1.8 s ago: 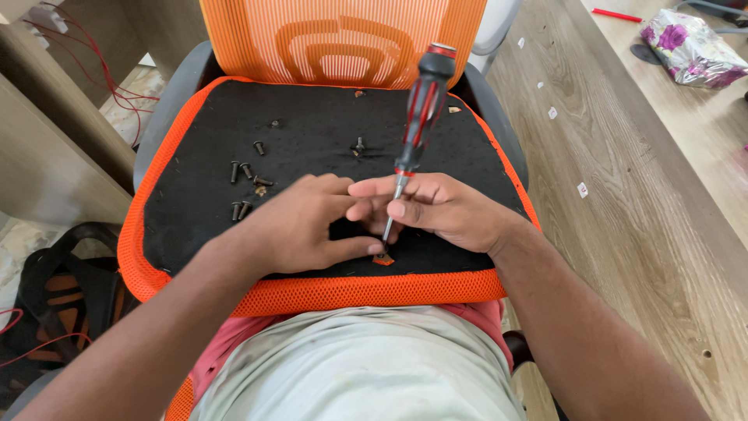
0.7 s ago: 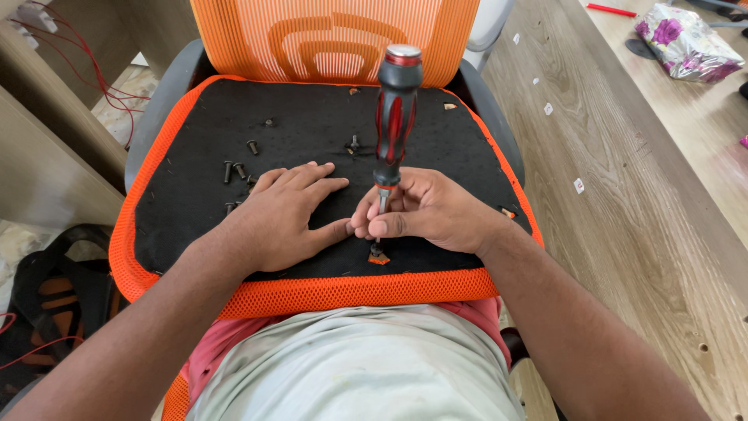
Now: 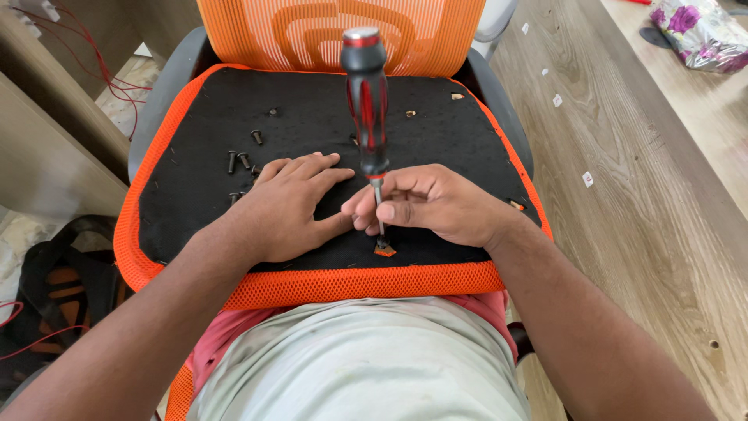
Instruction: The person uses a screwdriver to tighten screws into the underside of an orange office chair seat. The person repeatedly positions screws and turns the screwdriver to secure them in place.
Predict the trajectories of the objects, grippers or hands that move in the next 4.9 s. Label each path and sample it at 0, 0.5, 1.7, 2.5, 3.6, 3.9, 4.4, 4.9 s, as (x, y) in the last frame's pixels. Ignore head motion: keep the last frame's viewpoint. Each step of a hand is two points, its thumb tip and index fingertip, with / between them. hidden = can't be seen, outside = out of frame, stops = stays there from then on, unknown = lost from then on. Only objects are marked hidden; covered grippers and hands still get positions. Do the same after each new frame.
red and black screwdriver: (372, 138) (383, 131) (383, 132) (380, 131) (387, 131) (390, 132) (384, 131) (394, 132)
right hand: (382, 212)/(365, 217) (382, 213)/(367, 202) (389, 199)/(364, 199) (391, 196)/(364, 191) (381, 206)/(373, 198) (379, 209)/(373, 194) (378, 217)/(368, 199) (387, 203)/(373, 200)

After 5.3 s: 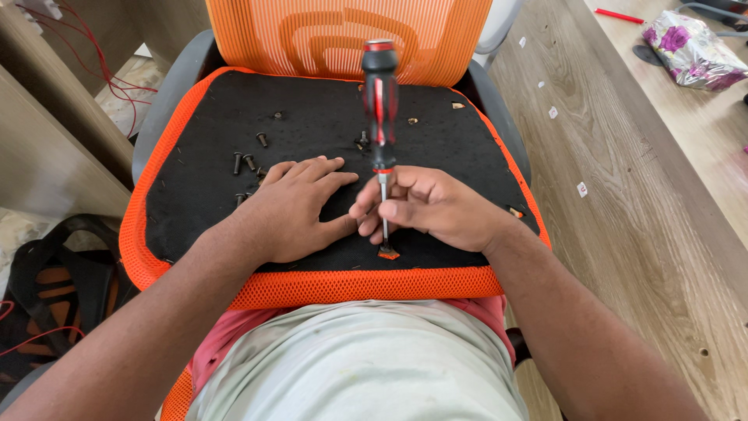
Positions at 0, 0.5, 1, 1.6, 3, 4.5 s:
red and black screwdriver: (382, 138) (378, 139) (375, 142) (384, 138) (303, 61) (292, 104)
left hand: (355, 221)/(353, 174) (356, 221)/(352, 174) (357, 222)/(351, 175) (354, 220)/(349, 175) (275, 186)/(268, 160) (251, 184)/(249, 172)
right hand: (383, 208)/(366, 206) (386, 212)/(370, 208) (379, 210)/(366, 206) (385, 209)/(368, 205) (282, 114)/(280, 102) (278, 153)/(282, 154)

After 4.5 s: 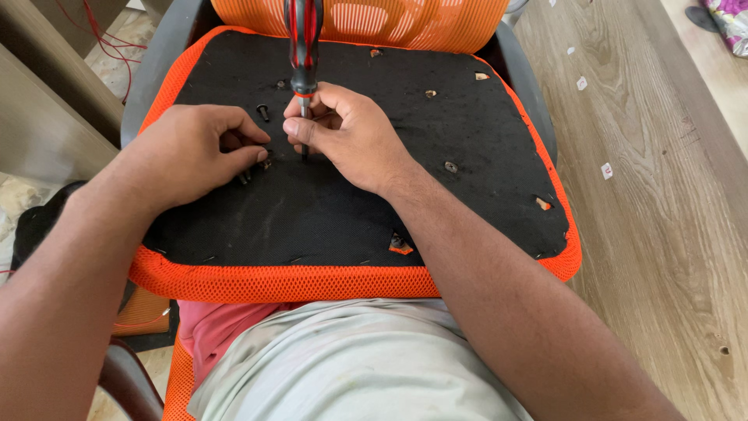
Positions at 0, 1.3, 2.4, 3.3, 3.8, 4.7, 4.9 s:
red and black screwdriver: (304, 68) (264, 52) (234, 60) (236, 61) (261, 68) (264, 61) (261, 61)
left hand: (258, 157)/(257, 143) (274, 160)/(256, 127) (275, 170)/(258, 125) (275, 170)/(262, 127) (272, 163)/(260, 139) (271, 166)/(261, 148) (273, 169)/(265, 149)
right hand: (287, 123)/(292, 124) (249, 118)/(246, 94) (252, 124)/(246, 110) (253, 124)/(251, 111) (259, 123)/(260, 117) stops

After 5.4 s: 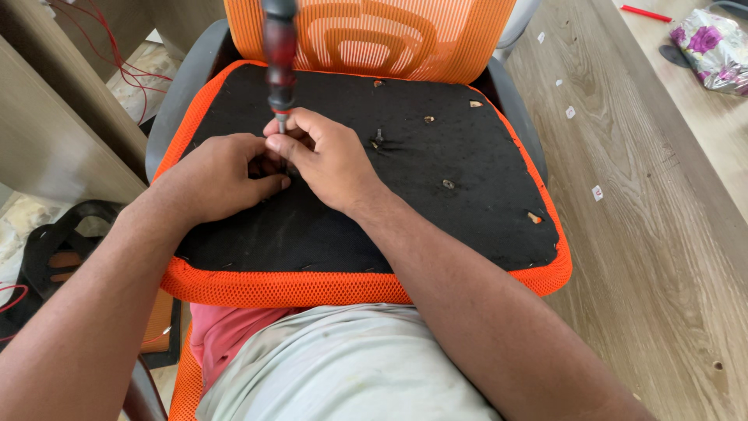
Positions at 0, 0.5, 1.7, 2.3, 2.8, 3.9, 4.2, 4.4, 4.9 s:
red and black screwdriver: (280, 82) (279, 82) (277, 103) (292, 91) (296, 88) (307, 86) stops
right hand: (274, 143)/(271, 137) (274, 141)/(272, 135) (261, 139)/(265, 146) (271, 129)/(273, 140) (273, 129)/(276, 139) stops

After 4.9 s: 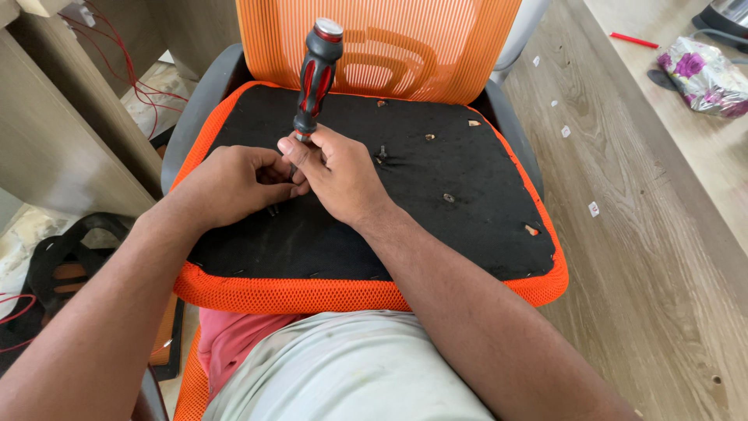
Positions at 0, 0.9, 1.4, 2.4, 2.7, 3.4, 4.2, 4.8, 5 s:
red and black screwdriver: (310, 105) (308, 109) (313, 105) (294, 106) (301, 103) (291, 98) (284, 99) (281, 99) (295, 101)
left hand: (293, 191)/(290, 182) (289, 190)/(294, 184) (291, 196)/(292, 184) (294, 185)/(288, 173) (293, 189)/(281, 183) (296, 192)/(277, 187) (295, 191)/(278, 188) (290, 189)/(286, 181) (290, 190)/(274, 185)

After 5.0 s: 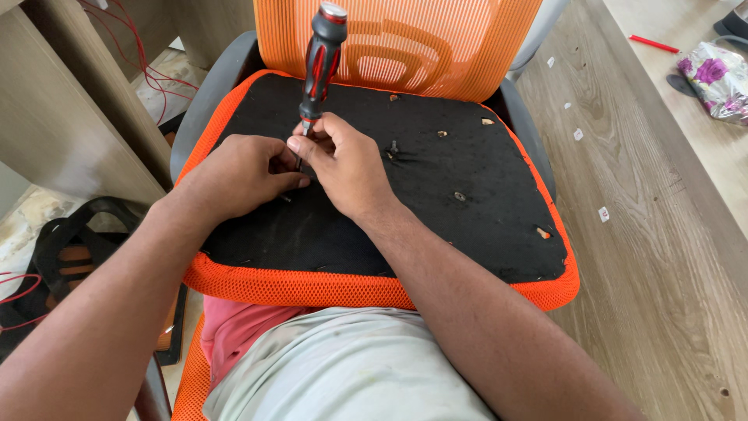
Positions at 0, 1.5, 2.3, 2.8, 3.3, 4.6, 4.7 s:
red and black screwdriver: (313, 94) (319, 91) (309, 95) (308, 100) (308, 92) (293, 93) (307, 100)
left hand: (302, 183)/(286, 177) (300, 188)/(288, 162) (299, 189)/(287, 164) (299, 191)/(285, 168) (289, 200)/(291, 157) (308, 207)/(288, 165) (309, 207)/(287, 165)
right hand: (294, 141)/(296, 136) (299, 138)/(296, 125) (297, 149)/(302, 144) (292, 142)/(287, 126) (297, 137)/(289, 132) (293, 152)/(291, 148) (295, 158)/(299, 156)

